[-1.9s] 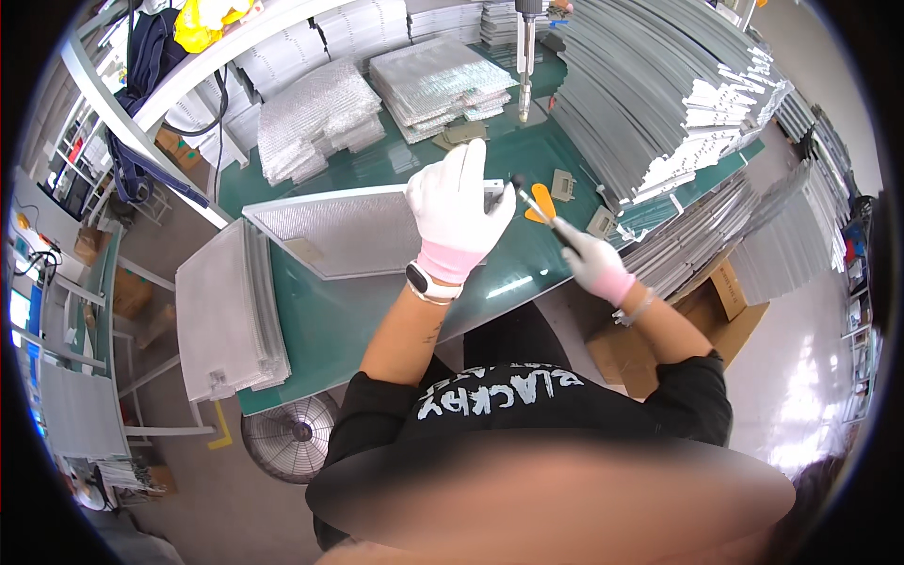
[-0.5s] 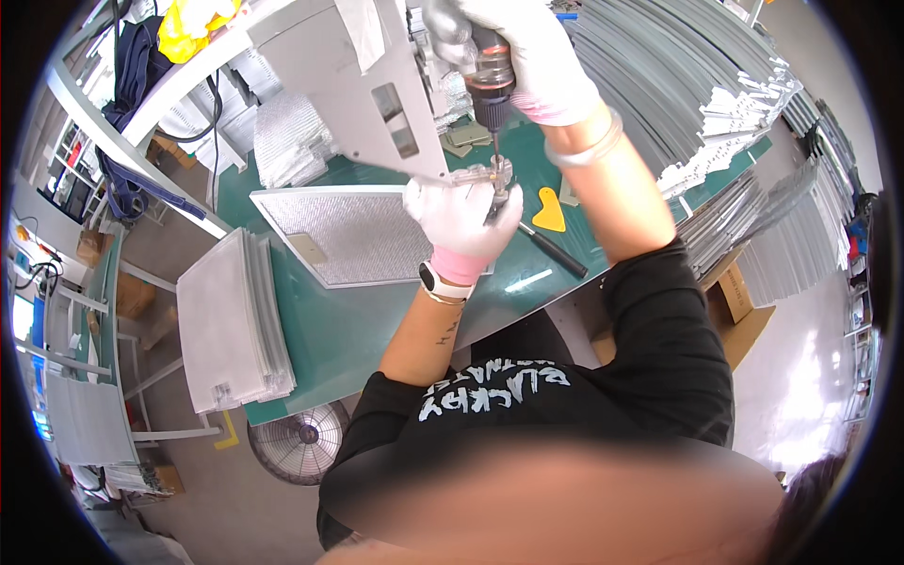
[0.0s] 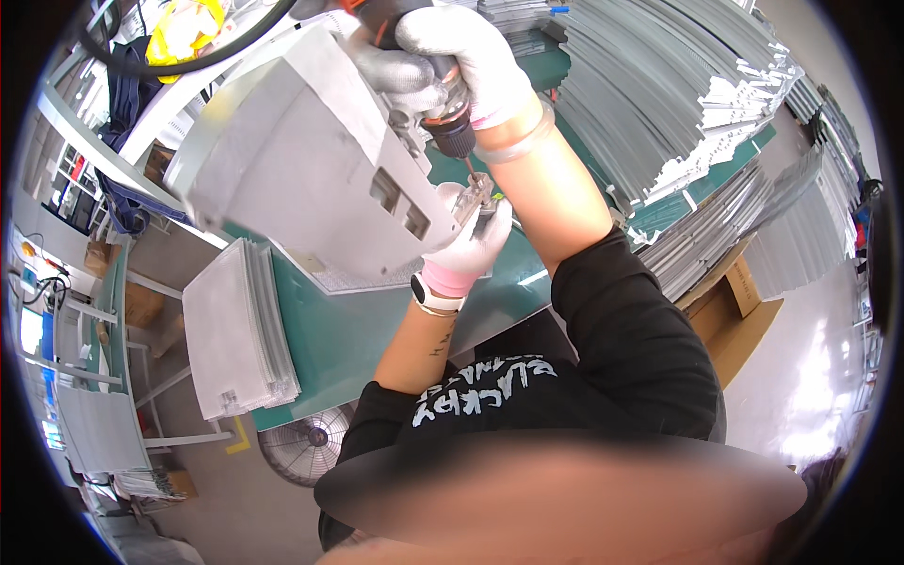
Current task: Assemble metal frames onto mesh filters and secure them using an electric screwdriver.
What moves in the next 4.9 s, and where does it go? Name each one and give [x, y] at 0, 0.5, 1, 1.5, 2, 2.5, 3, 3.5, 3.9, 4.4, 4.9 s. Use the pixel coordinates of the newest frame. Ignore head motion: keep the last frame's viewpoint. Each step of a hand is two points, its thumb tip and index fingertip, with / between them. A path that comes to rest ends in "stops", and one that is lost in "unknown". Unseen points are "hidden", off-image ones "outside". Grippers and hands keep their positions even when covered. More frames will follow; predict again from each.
framed mesh filter: [353, 280] [419, 274] [482, 268] [418, 291] [460, 332] [518, 354] [523, 354] [540, 353] [531, 354] [436, 306] [433, 318]
small black-handled hammer: [541, 249] [541, 249] [541, 249] [541, 249] [541, 249] [541, 249] [541, 249] [541, 249] [541, 249] [541, 249] [528, 217]
orange electric screwdriver with screw feeder: [441, 99] [418, 124] [428, 117] [501, 21] [506, 78] [524, 200] [509, 244] [526, 266] [528, 211] [578, 54] [502, 67]
left hand: [499, 198]/[494, 197] [487, 216]/[480, 215] [498, 214]/[481, 203] [448, 382]/[438, 384] [421, 297]/[401, 277] [499, 347]/[479, 349] [511, 349]/[498, 336] [524, 352]/[518, 329] [512, 344]/[503, 324] [373, 235]/[359, 215] [393, 412]/[388, 398]
right hand: [404, 27]/[331, 23] [372, 71]/[275, 70] [415, 67]/[316, 68] outside outside [533, 138]/[506, 143] [493, 215]/[448, 154] [549, 268]/[456, 204] [544, 158]/[483, 126] outside [551, 242]/[542, 216]

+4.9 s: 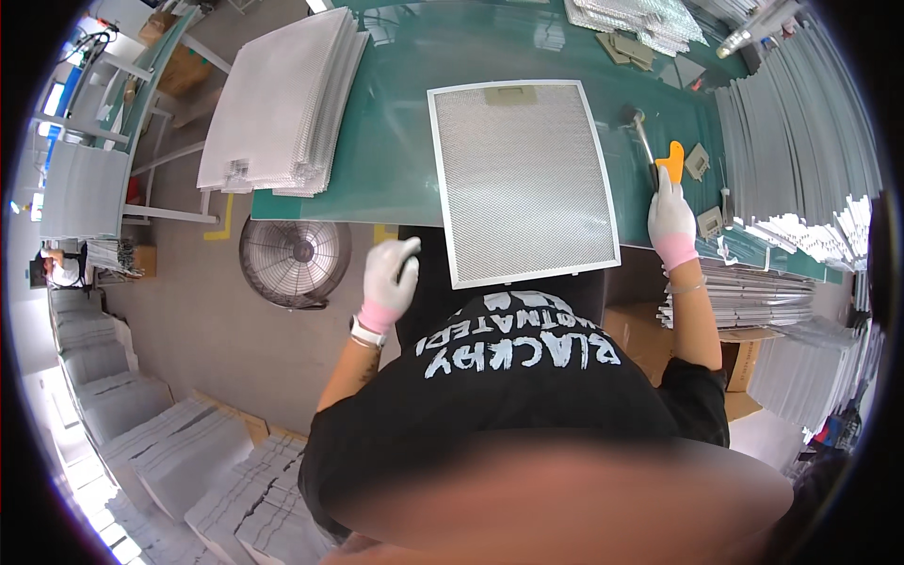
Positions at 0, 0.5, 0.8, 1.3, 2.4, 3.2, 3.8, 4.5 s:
framed mesh filter: [523, 181] [523, 181] [523, 181] [525, 183] [546, 120] [541, 186] hidden hidden
small black-handled hammer: [650, 158] [472, 112] [467, 120] [618, 122] [649, 252] [665, 223] [676, 200] [676, 200]
fine mesh sheet: [268, 102] [268, 102] [268, 102] [268, 102] [268, 102] [268, 102] [267, 97] [235, 9]
left hand: [414, 260]/[418, 242] [426, 272]/[429, 255] [432, 263]/[437, 247] [437, 272]/[444, 257] [476, 253]/[494, 243] [476, 273]/[471, 270] [295, 145]/[256, 136] [235, 170]/[230, 133]
right hand: [655, 195]/[661, 168] [504, 148]/[478, 113] [498, 147]/[473, 114] [619, 153]/[621, 118] [646, 289]/[655, 258] [632, 170]/[641, 124] unknown

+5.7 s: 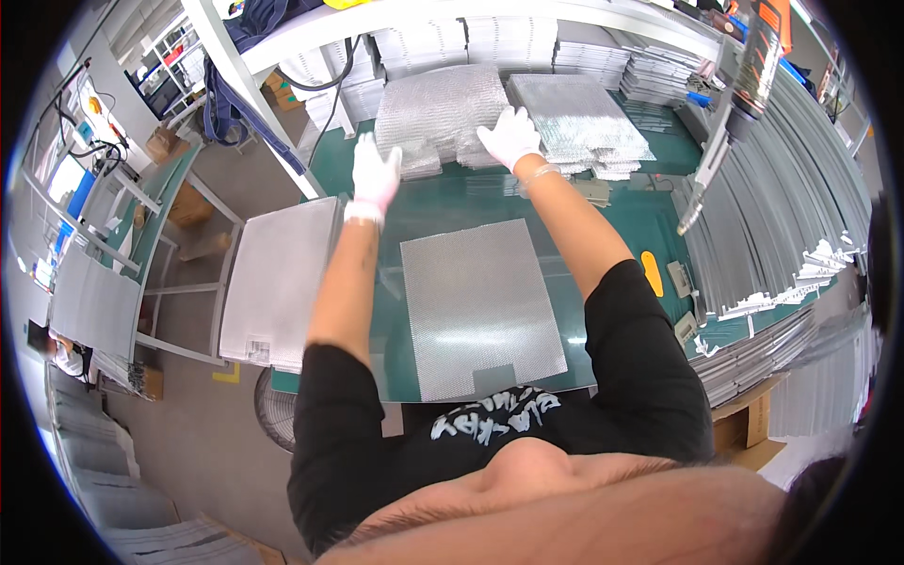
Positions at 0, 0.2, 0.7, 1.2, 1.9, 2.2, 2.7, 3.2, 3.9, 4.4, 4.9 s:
expanded metal mesh sheet: [441, 106] [436, 111] [449, 74] [465, 114] [473, 276] [476, 318] [482, 310] [482, 310] [486, 306] [514, 297] [514, 297]
expanded metal mesh sheet: [576, 113] [576, 113] [576, 113] [576, 113] [576, 113] [576, 113] [576, 113] [576, 113] [576, 113] [608, 125] [638, 103]
left hand: [406, 150]/[379, 131] [401, 134]/[374, 129] [361, 86]/[355, 67] [413, 145]/[402, 134] [411, 346]/[399, 332] [434, 384]/[415, 365] [434, 367]/[414, 346] [434, 368]/[412, 341] [430, 358]/[406, 319] [443, 353]/[434, 314] [454, 351]/[446, 309]
right hand: [488, 130]/[521, 113] [474, 128]/[504, 110] [514, 78]/[536, 65] [528, 122]/[525, 102] [567, 315]/[560, 282] [552, 348]/[552, 314] [539, 346]/[549, 303] [539, 347]/[548, 307] [545, 344]/[550, 312] [559, 159]/[578, 145] [670, 132]/[696, 123]

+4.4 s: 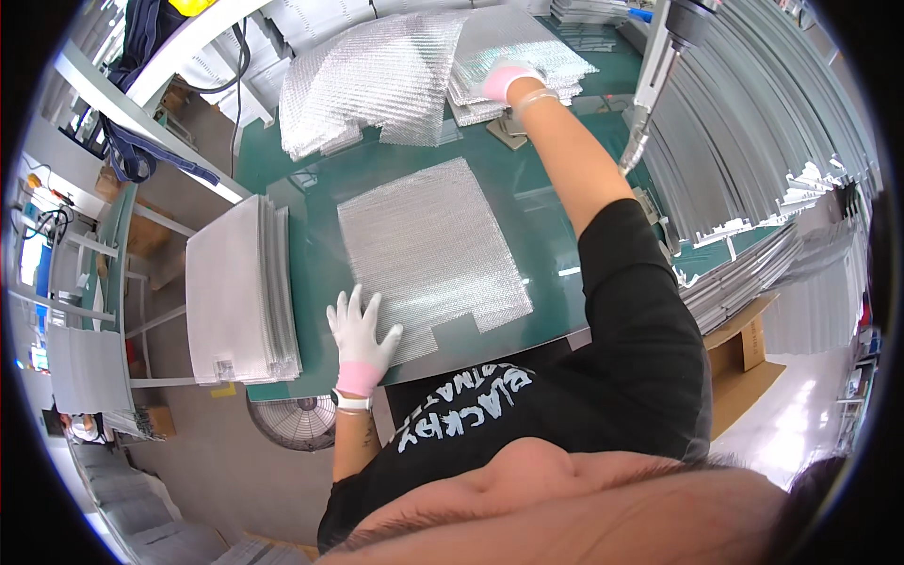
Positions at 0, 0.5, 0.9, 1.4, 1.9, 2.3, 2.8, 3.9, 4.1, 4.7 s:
expanded metal mesh sheet: [520, 45] [544, 13] [437, 114] [372, 294] [419, 251] [427, 249] [423, 246] [435, 275] [439, 271] [438, 281]
gray-green plastic latch: hidden hidden hidden hidden hidden hidden [526, 127] [518, 121] [531, 126] [479, 371]
left hand: [396, 331]/[375, 294] [400, 331]/[377, 291] [454, 309]/[454, 270] [363, 387]/[311, 357] [396, 321]/[353, 278] [408, 312]/[368, 275] [408, 315]/[367, 282] [417, 345]/[396, 304] [425, 346]/[411, 309] [441, 367]/[455, 360]
right hand: [476, 93]/[497, 74] [599, 42]/[630, 29] [481, 256]/[533, 202] [498, 337]/[492, 278] [511, 299]/[516, 255] [507, 298]/[514, 260] [508, 295]/[513, 259] [521, 130]/[525, 111] [533, 139]/[540, 126] [488, 361]/[477, 356]

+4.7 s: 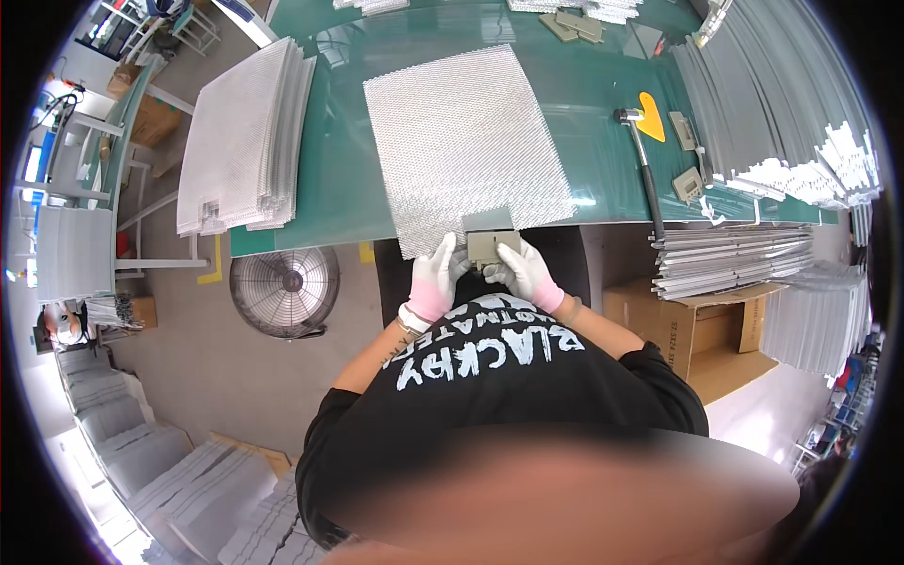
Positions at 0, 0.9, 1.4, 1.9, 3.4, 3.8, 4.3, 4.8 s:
expanded metal mesh sheet: [463, 148] [460, 156] [470, 149] [487, 179] [473, 130] stops
gray-green plastic latch: [492, 246] [482, 256] [503, 246] [553, 252] hidden [492, 188] stops
notched aluminum frame strip: hidden hidden hidden hidden hidden [676, 243] [656, 265] [529, 273]
left hand: [448, 241]/[464, 238] [467, 251]/[481, 256] [477, 248]/[486, 250] [535, 231]/[541, 188] [521, 243]/[534, 219] [497, 291]/[509, 274] [585, 281]/[607, 257] [266, 230]/[301, 234]
right hand: [500, 244]/[488, 239] [513, 229]/[505, 248] [497, 244]/[481, 260] [554, 231]/[542, 235] [656, 248]/[654, 243] [655, 250]/[649, 240] [514, 318]/[523, 312] [648, 260]/[648, 253]

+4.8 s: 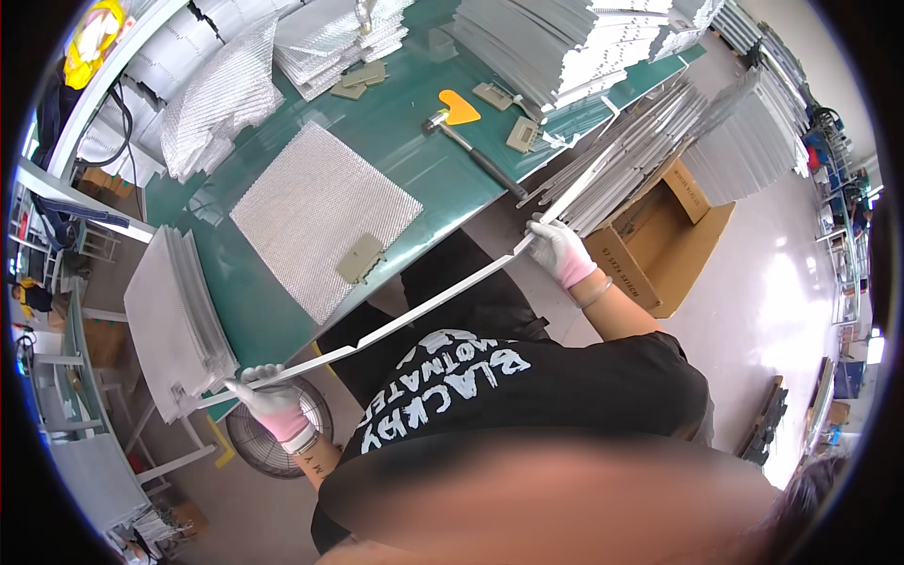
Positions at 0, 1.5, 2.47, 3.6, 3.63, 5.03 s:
expanded metal mesh sheet: [325, 216] [325, 216] [276, 209] [266, 227] [263, 227] [142, 68]
gray-green plastic latch: [360, 257] [360, 257] [297, 256] [301, 264] [300, 265] [219, 191]
notched aluminum frame strip: [431, 302] [480, 296] [458, 300] [473, 284] [473, 285] [392, 195]
left hand: [222, 385]/[249, 376] [410, 272]/[427, 258] [332, 201]/[346, 181] [250, 319]/[242, 301] [251, 320]/[243, 302] [166, 260]/[148, 242]
right hand: [536, 220]/[534, 215] [411, 214]/[403, 214] [398, 240]/[380, 218] [352, 206]/[349, 211] [352, 203]/[349, 208] [318, 98]/[321, 85]

